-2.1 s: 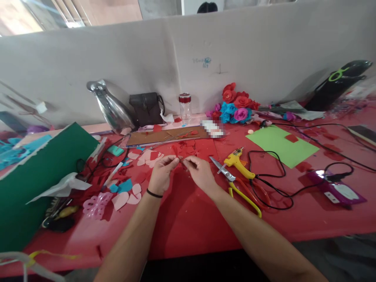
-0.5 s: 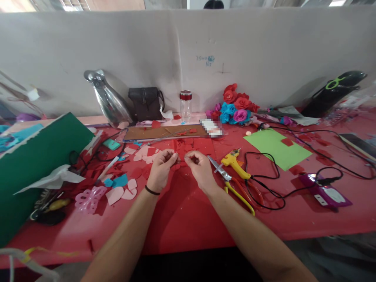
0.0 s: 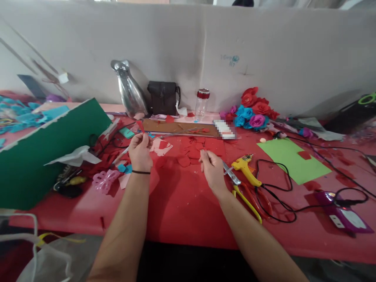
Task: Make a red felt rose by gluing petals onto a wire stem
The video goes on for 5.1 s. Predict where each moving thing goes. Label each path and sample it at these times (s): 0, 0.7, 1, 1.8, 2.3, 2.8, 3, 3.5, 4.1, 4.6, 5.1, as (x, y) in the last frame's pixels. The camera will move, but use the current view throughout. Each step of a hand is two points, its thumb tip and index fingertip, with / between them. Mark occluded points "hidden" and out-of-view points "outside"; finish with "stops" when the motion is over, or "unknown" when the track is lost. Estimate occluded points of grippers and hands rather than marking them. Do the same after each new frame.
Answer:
wire stem with red felt bud: (140, 128) (111, 132) (117, 129) (168, 140) (167, 139) (169, 140) (169, 141) (175, 149) (181, 157) (184, 157) (184, 159)
yellow hot glue gun: (244, 168) (244, 168) (244, 168) (244, 168) (244, 168) (244, 168) (244, 168) (243, 162) (246, 160) (251, 162) (207, 181)
red felt petal: (184, 161) (170, 171) (180, 160) (185, 154) (185, 155) (186, 153) (186, 155) (185, 171) (179, 180) stops
left hand: (148, 133)/(145, 138) (119, 132)/(118, 137) (136, 132)/(133, 138) (185, 152)/(183, 151) (182, 151)/(179, 151) (186, 154)/(183, 151) (186, 153)/(183, 151) (183, 167)/(182, 164) (180, 177)/(179, 172) stops
right hand: (201, 152)/(198, 160) (173, 174)/(172, 175) (185, 157)/(187, 158) (191, 153)/(191, 155) (192, 153)/(192, 155) (188, 154)/(190, 151) (190, 154)/(191, 154) (237, 163)/(237, 153) (247, 170)/(249, 159) (238, 175)/(236, 173) (200, 193)/(204, 202)

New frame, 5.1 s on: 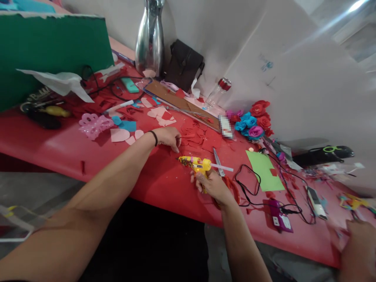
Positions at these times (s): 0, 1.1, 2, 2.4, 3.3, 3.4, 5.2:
wire stem with red felt bud: (185, 137) (185, 138) (185, 131) (178, 105) (189, 130) (189, 130) (187, 122)
yellow hot glue gun: (199, 164) (201, 162) (220, 158) (230, 157) (229, 161) stops
red felt petal: (175, 156) (176, 156) (176, 153) (183, 136) (188, 152) (186, 149) (191, 144)
left hand: (177, 153)/(178, 149) (176, 153)/(177, 149) (178, 150)/(178, 144) (184, 134)/(181, 126) (188, 150)/(187, 142) (188, 150)/(187, 142) (190, 140)/(188, 136)
right hand: (195, 171)/(192, 180) (195, 169)/(197, 181) (212, 162)/(213, 169) (226, 161)/(232, 160) (192, 143)/(192, 137) (186, 143)/(185, 137) unknown

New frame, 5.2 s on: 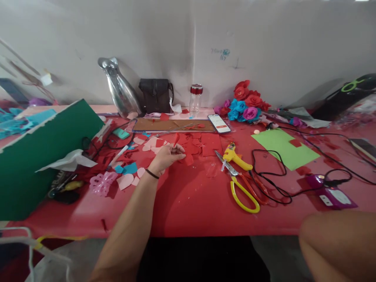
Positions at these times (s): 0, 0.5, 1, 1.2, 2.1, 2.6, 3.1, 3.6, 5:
wire stem with red felt bud: (176, 142) (179, 145) (177, 142) (178, 143) (181, 146) (179, 146) (177, 143) (174, 138) (193, 143)
red felt petal: (189, 160) (191, 163) (191, 161) (193, 163) (191, 164) (182, 159) (186, 160) (188, 155) (198, 144)
left hand: (186, 157)/(183, 154) (187, 158)/(185, 155) (190, 159)/(186, 156) (191, 160)/(188, 157) (188, 164)/(188, 157) (186, 163)/(186, 153) (186, 158)/(185, 152) (186, 153)/(183, 146) (194, 152)/(191, 154)

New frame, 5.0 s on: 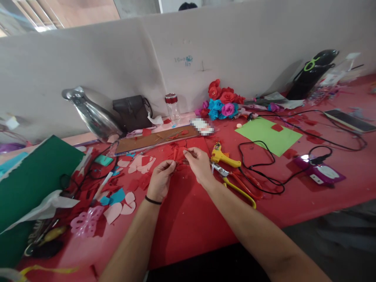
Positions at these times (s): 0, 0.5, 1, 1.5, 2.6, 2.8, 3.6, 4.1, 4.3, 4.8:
red felt petal: (181, 154) (179, 156) (178, 156) (179, 156) (171, 156) (173, 156) (179, 154) (172, 153) stops
left hand: (178, 164)/(175, 166) (179, 164)/(177, 166) (179, 164)/(177, 165) (178, 163)/(176, 165) (174, 166)/(169, 164) stops
right hand: (184, 151)/(184, 154) (182, 153)/(182, 156) (181, 153)/(181, 156) (182, 159)/(180, 154) (173, 163)/(172, 160) (173, 163)/(172, 160) (176, 161)/(177, 162) (173, 162)/(170, 160) (172, 163)/(167, 159) (173, 166)/(167, 160)

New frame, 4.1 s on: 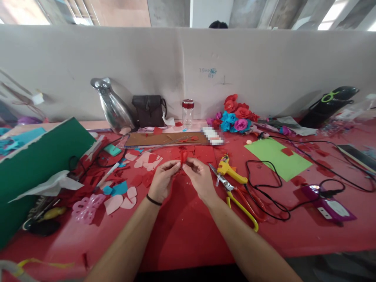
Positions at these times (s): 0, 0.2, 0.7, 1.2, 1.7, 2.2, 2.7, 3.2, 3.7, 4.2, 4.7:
red felt petal: (183, 157) (182, 156) (182, 158) (181, 158) (180, 164) (180, 159) (178, 158) (180, 162) (176, 158) (179, 159) (181, 165)
right hand: (183, 166)/(180, 162) (182, 166)/(178, 161) (182, 170)/(177, 162) (183, 170)/(181, 158) (181, 169)/(179, 164) (181, 170)/(177, 166) stops

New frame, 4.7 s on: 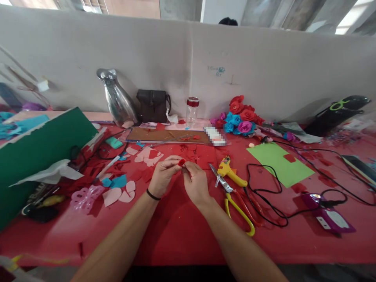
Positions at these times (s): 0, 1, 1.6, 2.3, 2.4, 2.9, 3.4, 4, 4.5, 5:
wire stem with red felt bud: (182, 163) (154, 144) (192, 155) (213, 147) (216, 146) (216, 146) (213, 145) (211, 146) (183, 163) (179, 158)
red felt petal: (182, 163) (154, 143) (194, 152) (216, 144) (219, 143) (219, 143) (215, 143) (213, 143) (183, 161) (178, 157)
red felt petal: hidden hidden (142, 157) (151, 159) (151, 155) (178, 161) (172, 151) (176, 173) hidden hidden
left hand: (183, 167)/(182, 166) (157, 150)/(161, 152) (149, 153)/(151, 152) (156, 158)/(154, 153) (156, 155)/(155, 151) (177, 167)/(180, 167) (166, 154)/(166, 155) (175, 173)/(174, 171) (184, 167)/(185, 164) (184, 167)/(184, 164)
right hand: (183, 168)/(177, 167) (180, 168)/(179, 175) (184, 168)/(182, 168) (199, 159)/(198, 160) (202, 157)/(201, 159) (203, 157)/(201, 158) (200, 158)/(199, 158) (199, 159)/(198, 159) (182, 168)/(177, 168) (185, 167)/(178, 167)

